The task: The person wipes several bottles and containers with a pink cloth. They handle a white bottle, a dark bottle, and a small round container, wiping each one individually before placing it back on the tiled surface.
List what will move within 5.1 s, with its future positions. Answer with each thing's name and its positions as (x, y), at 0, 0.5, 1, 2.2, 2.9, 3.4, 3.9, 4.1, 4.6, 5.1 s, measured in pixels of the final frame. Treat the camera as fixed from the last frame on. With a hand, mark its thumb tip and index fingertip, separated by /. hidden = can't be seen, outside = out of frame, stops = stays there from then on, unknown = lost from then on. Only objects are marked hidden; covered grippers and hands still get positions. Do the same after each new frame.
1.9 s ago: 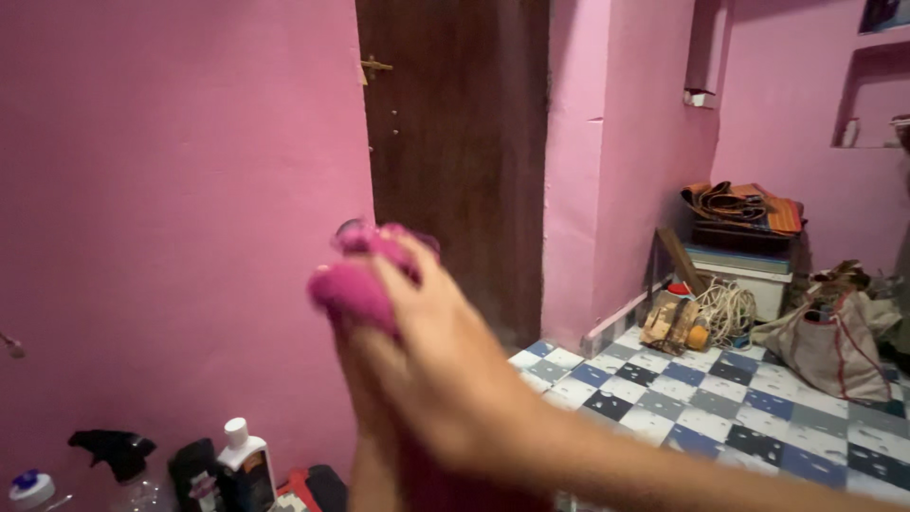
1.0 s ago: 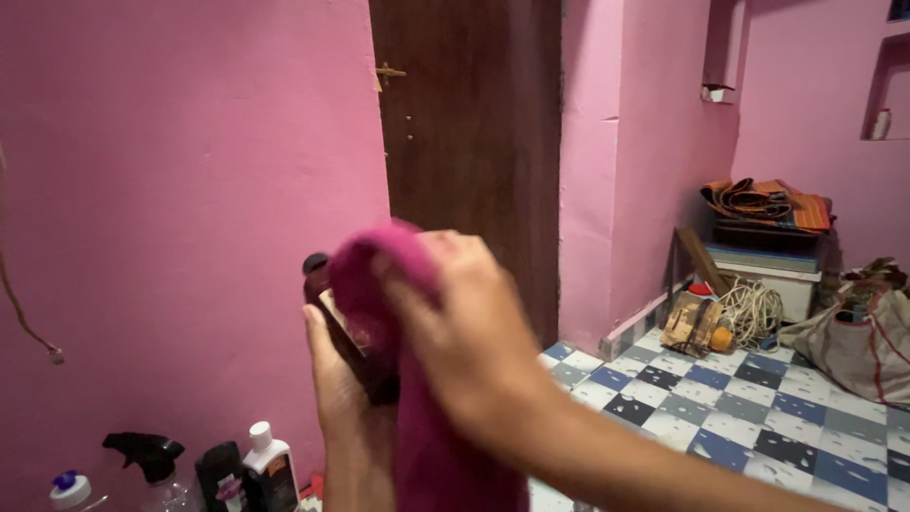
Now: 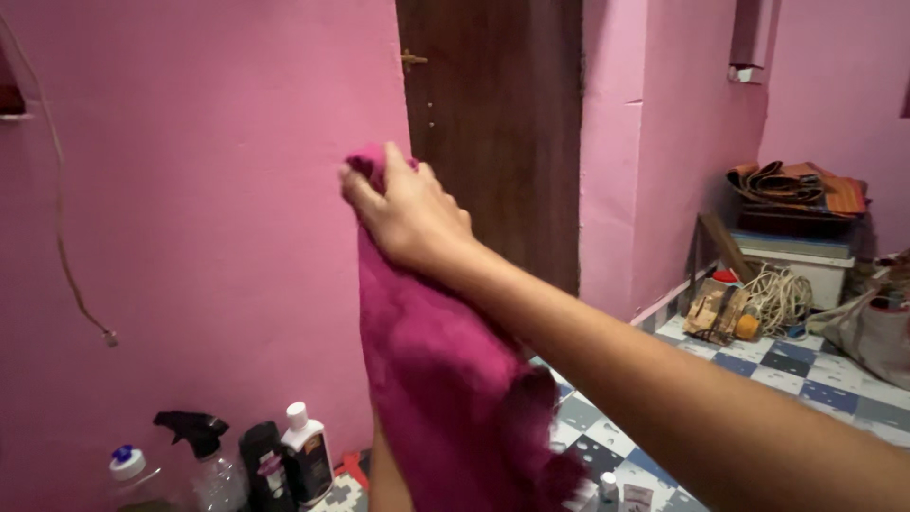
pink cloth: (448, 377) (408, 331) (461, 402) (438, 381) (518, 302) (425, 305) (503, 336) (441, 393) (459, 368) (425, 363)
dark brown cleaner bottle with black cap: (374, 284) (339, 288) (385, 270) (366, 286) (454, 293) (397, 270) (441, 285) (368, 265) (350, 283) (330, 303)
left hand: (331, 272)/(384, 242) (297, 298)/(367, 270) (355, 268)/(406, 245) (330, 296)/(396, 265) (409, 250)/(470, 254) (355, 278)/(409, 250) (390, 259)/(452, 242) (336, 268)/(405, 246) (367, 259)/(415, 223) (310, 265)/(365, 254)
right hand: (337, 173)/(377, 166) (406, 360)/(351, 299) (344, 258)/(399, 188) (389, 369)/(349, 336) (409, 158)/(393, 143) (357, 360)/(359, 270) (424, 143)/(414, 152) (399, 304)/(395, 247) (366, 185)/(397, 126) (302, 204)/(336, 193)

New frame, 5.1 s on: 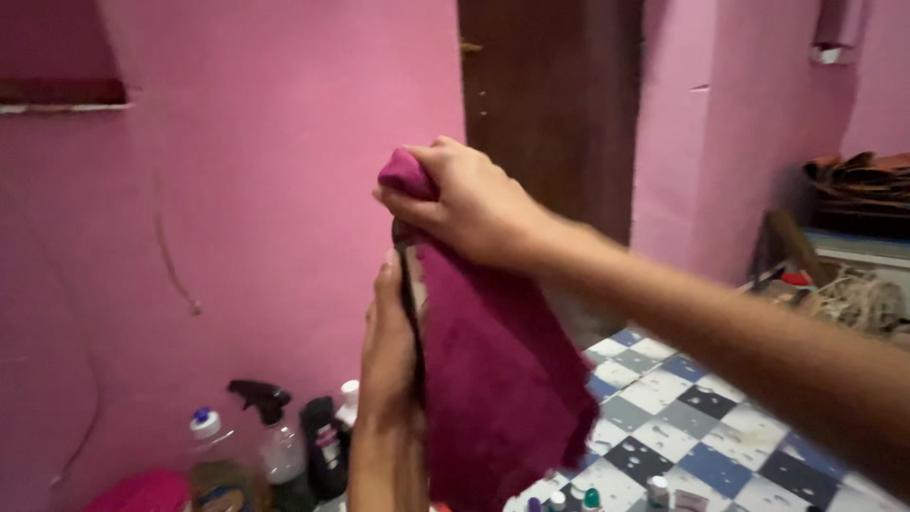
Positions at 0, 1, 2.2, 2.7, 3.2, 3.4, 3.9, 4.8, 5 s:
pink cloth: (491, 356) outside (373, 440) (731, 359) outside outside outside (776, 348) (755, 319)
dark brown cleaner bottle with black cap: outside outside outside outside outside outside outside (723, 299) (683, 272)
left hand: (383, 256)/(431, 247) (121, 509)/(127, 481) (287, 358)/(263, 326) (652, 281)/(634, 247) (788, 463)/(768, 426) outside/(770, 481) outside (713, 300)/(735, 301) (660, 257)/(679, 263)
right hand: (378, 197)/(405, 188) (212, 486)/(233, 447) (349, 348)/(338, 309) (678, 261)/(671, 254) (811, 446)/(848, 462) outside outside (782, 280)/(773, 266) (745, 205)/(731, 215)

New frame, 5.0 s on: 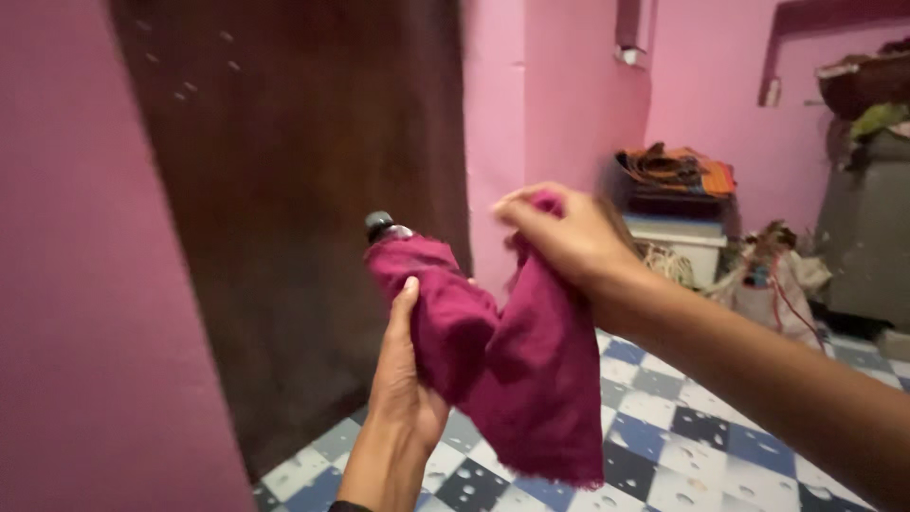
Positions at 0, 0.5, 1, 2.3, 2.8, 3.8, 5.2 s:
pink cloth: (512, 348) (188, 346) outside outside outside outside (148, 160)
dark brown cleaner bottle with black cap: (424, 302) outside outside outside outside outside hidden
left hand: (411, 280)/(447, 282) outside/(25, 294) outside outside outside outside outside
right hand: (493, 215)/(490, 225) (150, 294)/(221, 284) outside outside outside outside outside/(71, 98)

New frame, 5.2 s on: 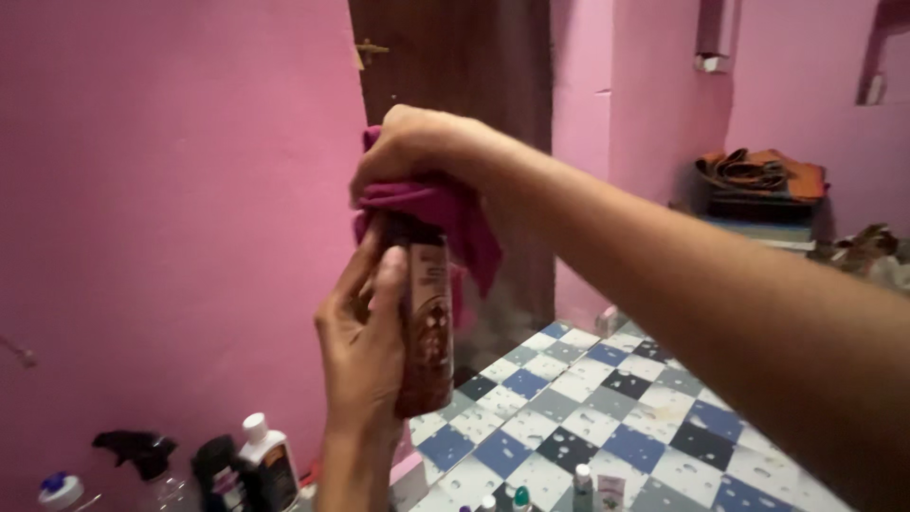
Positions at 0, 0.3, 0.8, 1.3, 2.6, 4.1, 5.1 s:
pink cloth: (434, 213) (324, 227) (388, 281) (396, 367) (384, 305) (375, 356) (375, 324)
dark brown cleaner bottle with black cap: (421, 313) (415, 311) (417, 323) (356, 318) (377, 312) (347, 279) (350, 283)
left hand: (398, 257)/(400, 224) (339, 272)/(393, 251) (334, 281)/(387, 252) (331, 285)/(369, 264) (365, 287)/(400, 269) (305, 276)/(368, 248) (298, 286)/(358, 258)
right hand: (361, 202)/(393, 183) (325, 145)/(336, 168) (339, 194)/(332, 179) (403, 252)/(389, 239) (351, 216)/(347, 189) (341, 324)/(322, 309) (336, 378)/(318, 326)

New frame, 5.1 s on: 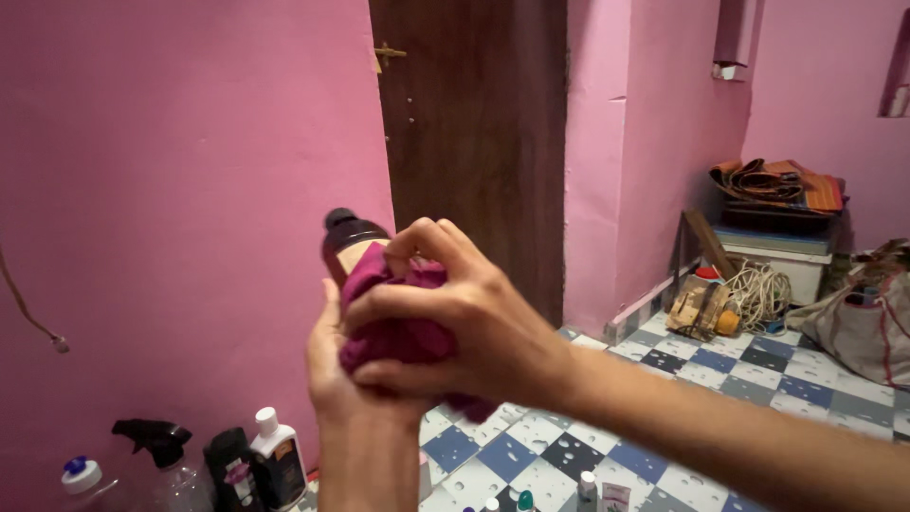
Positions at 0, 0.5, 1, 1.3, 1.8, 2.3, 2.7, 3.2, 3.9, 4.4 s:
pink cloth: (398, 327) (429, 307) (490, 229) (367, 328) (397, 286) (482, 298) (463, 264) (430, 350) (395, 314) (358, 246)
dark brown cleaner bottle with black cap: (370, 284) (412, 271) (455, 293) (357, 278) (388, 293) (351, 294) (446, 293) (353, 300) (375, 293) (412, 303)
left hand: (318, 286)/(378, 260) (359, 272)/(414, 256) (392, 248)/(453, 242) (335, 260)/(406, 239) (338, 264)/(395, 237) (298, 297)/(348, 265) (373, 246)/(411, 224) (327, 281)/(318, 257) (343, 272)/(381, 240) (362, 262)/(400, 235)
right hand: (358, 381)/(342, 327) (393, 260)/(404, 217) (398, 149)/(387, 135) (351, 335)/(333, 293) (352, 261)/(354, 230) (424, 284)/(391, 252) (357, 133)/(378, 128) (390, 269)/(352, 240) (368, 299)/(334, 262) (350, 240)/(355, 204)

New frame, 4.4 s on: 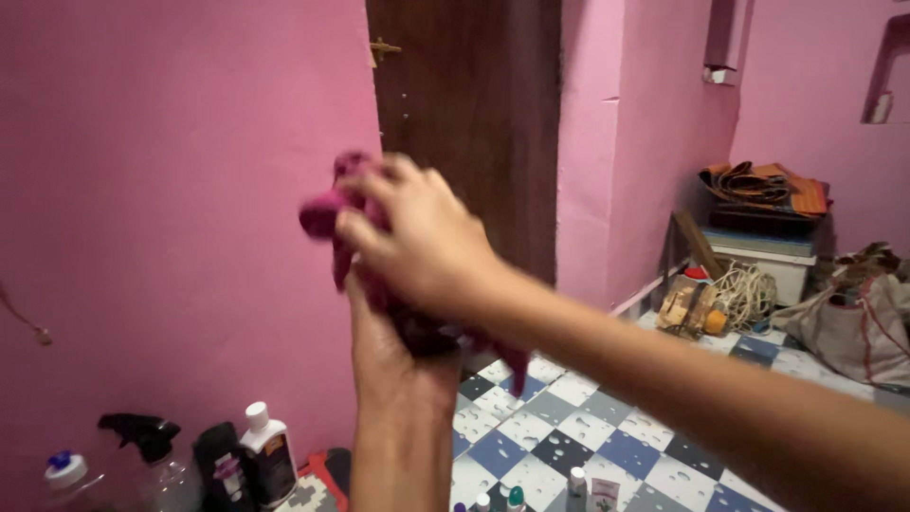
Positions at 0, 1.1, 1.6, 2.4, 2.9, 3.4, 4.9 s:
pink cloth: (355, 235) (479, 206) (187, 338) (243, 397) outside outside (260, 416)
dark brown cleaner bottle with black cap: (409, 292) (430, 270) (195, 316) outside outside outside hidden
left hand: (359, 250)/(398, 224) (385, 255)/(438, 246) (162, 313)/(199, 301) outside/(84, 506) outside/(98, 478) outside (160, 444)/(114, 357)
right hand: (348, 228)/(352, 192) (396, 126)/(399, 140) (191, 376)/(218, 315) (193, 392)/(147, 386) (52, 510)/(52, 450) outside/(117, 511) (184, 435)/(150, 357)

